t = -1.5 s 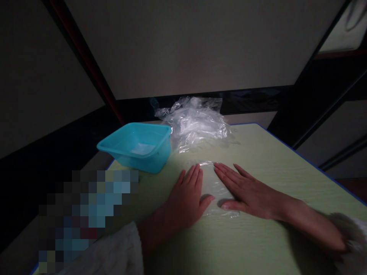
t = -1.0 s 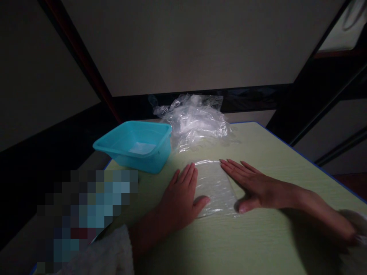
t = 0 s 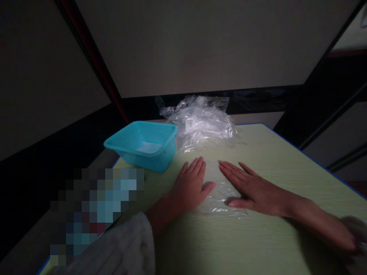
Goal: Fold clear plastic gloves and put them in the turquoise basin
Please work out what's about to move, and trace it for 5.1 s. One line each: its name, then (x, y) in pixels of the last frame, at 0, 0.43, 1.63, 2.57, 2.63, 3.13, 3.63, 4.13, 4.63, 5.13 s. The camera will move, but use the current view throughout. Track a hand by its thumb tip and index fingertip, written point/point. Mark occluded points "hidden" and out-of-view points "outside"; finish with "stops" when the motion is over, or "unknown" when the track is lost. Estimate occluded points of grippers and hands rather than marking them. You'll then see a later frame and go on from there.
clear plastic glove: (216, 189) (216, 189) (216, 189) (213, 190) (213, 189) (213, 189) (214, 186) (212, 183) (212, 187) (213, 183)
left hand: (214, 185)/(206, 164) (201, 183)/(197, 163) (212, 213)/(218, 192) (211, 218)/(210, 221) (211, 219)/(209, 221) (211, 220)/(210, 221) (210, 212)/(208, 216) (209, 209)/(210, 217) (198, 186)/(206, 190) (197, 174)/(203, 186)

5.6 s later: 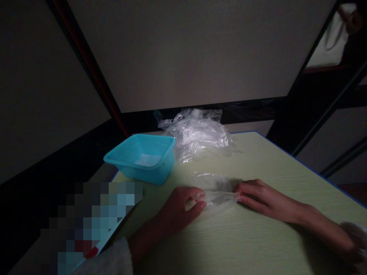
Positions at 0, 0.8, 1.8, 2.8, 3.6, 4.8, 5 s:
clear plastic glove: (214, 195) (213, 191) (220, 200) (219, 201) stops
left hand: (204, 202)/(204, 201) (200, 177)/(202, 190) (201, 198)/(199, 196) (200, 193)/(193, 185) (196, 207)/(193, 187) (194, 208)/(194, 187) (194, 209)/(194, 187)
right hand: (235, 197)/(239, 205) (229, 184)/(235, 193) (228, 187)/(238, 196) (235, 188)/(233, 185) (238, 203)/(241, 196) (232, 189)/(229, 187) (228, 214)/(216, 182)

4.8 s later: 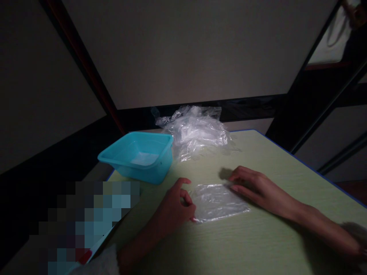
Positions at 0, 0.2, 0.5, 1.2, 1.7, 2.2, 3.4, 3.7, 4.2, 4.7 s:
left hand: (192, 209)/(192, 186) (192, 209)/(192, 186) (191, 198)/(190, 183) (249, 233)/(223, 191) (236, 235)/(217, 193) (225, 237)/(209, 194) (203, 228)/(219, 207) (199, 227)/(216, 217) (200, 228)/(215, 223) (202, 227)/(215, 222)
right hand: (231, 189)/(228, 187) (227, 214)/(215, 181) (229, 229)/(218, 183) (227, 228)/(216, 185) (228, 229)/(215, 185) (232, 225)/(220, 181) (233, 185)/(226, 186) (234, 184)/(230, 187) (242, 211)/(241, 210) (249, 209)/(241, 214)

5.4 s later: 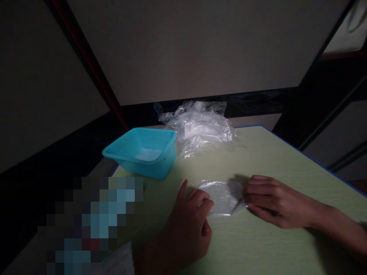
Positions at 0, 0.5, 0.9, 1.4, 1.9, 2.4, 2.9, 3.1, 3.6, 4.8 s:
clear plastic glove: (222, 198) (222, 196) (222, 195) (223, 199) (221, 203) (220, 198) (220, 200) (221, 201) (223, 205) (216, 202)
left hand: (200, 223)/(216, 213) (200, 219)/(213, 214) (200, 218)/(213, 215) (199, 205)/(207, 213) (198, 190)/(204, 193) (226, 223)/(227, 230) (229, 223)/(227, 230) (228, 222)/(225, 232) (225, 224)/(226, 229) (211, 217)/(215, 227)
right hand: (248, 204)/(249, 212) (252, 206)/(254, 216) (250, 207)/(254, 216) (251, 220)/(259, 234) (235, 231)/(244, 247) (235, 227)/(242, 241) (239, 224)/(247, 228) (243, 213)/(247, 219) (245, 221)/(246, 229) (236, 205)/(233, 212)

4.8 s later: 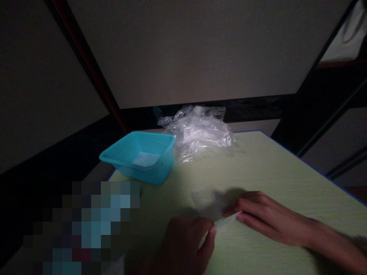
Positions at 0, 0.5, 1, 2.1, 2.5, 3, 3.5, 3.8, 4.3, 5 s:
clear plastic glove: (214, 210) (214, 204) (212, 203) (209, 204) stops
left hand: (208, 227)/(213, 238) (203, 204)/(202, 211) (202, 197)/(192, 190) (192, 201)/(189, 190) (191, 201)/(190, 191) (192, 202)/(191, 192) (196, 203)/(194, 193) (202, 212)/(209, 197) (213, 232)/(206, 196) (213, 252)/(212, 204)
right hand: (235, 214)/(231, 222) (219, 192)/(229, 200) (216, 191)/(218, 194) (210, 250)/(195, 204) (210, 256)/(194, 205) (210, 255)/(192, 204) (213, 259)/(194, 203) (215, 251)/(199, 197) (215, 252)/(198, 195) (221, 240)/(205, 190)

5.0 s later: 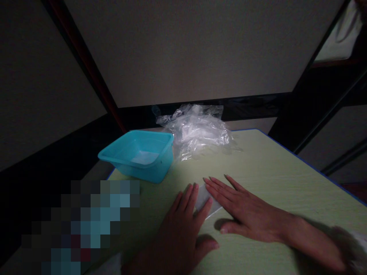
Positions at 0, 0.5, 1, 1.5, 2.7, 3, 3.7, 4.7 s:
clear plastic glove: (205, 200) (205, 200) (205, 200) (205, 200) (205, 200) (205, 200) (208, 202) (215, 208)
left hand: (213, 246)/(211, 201) (218, 255)/(218, 202) (216, 255)/(219, 206) (216, 255)/(219, 209) (219, 246)/(215, 201) (217, 243)/(212, 196) (216, 241)/(209, 196) (207, 202)/(206, 221)
right hand: (220, 235)/(204, 187) (220, 241)/(203, 185) (217, 234)/(203, 186) (218, 229)/(204, 185) (219, 228)/(205, 185) (215, 215)/(205, 198) (219, 203)/(210, 200) (221, 190)/(224, 197)

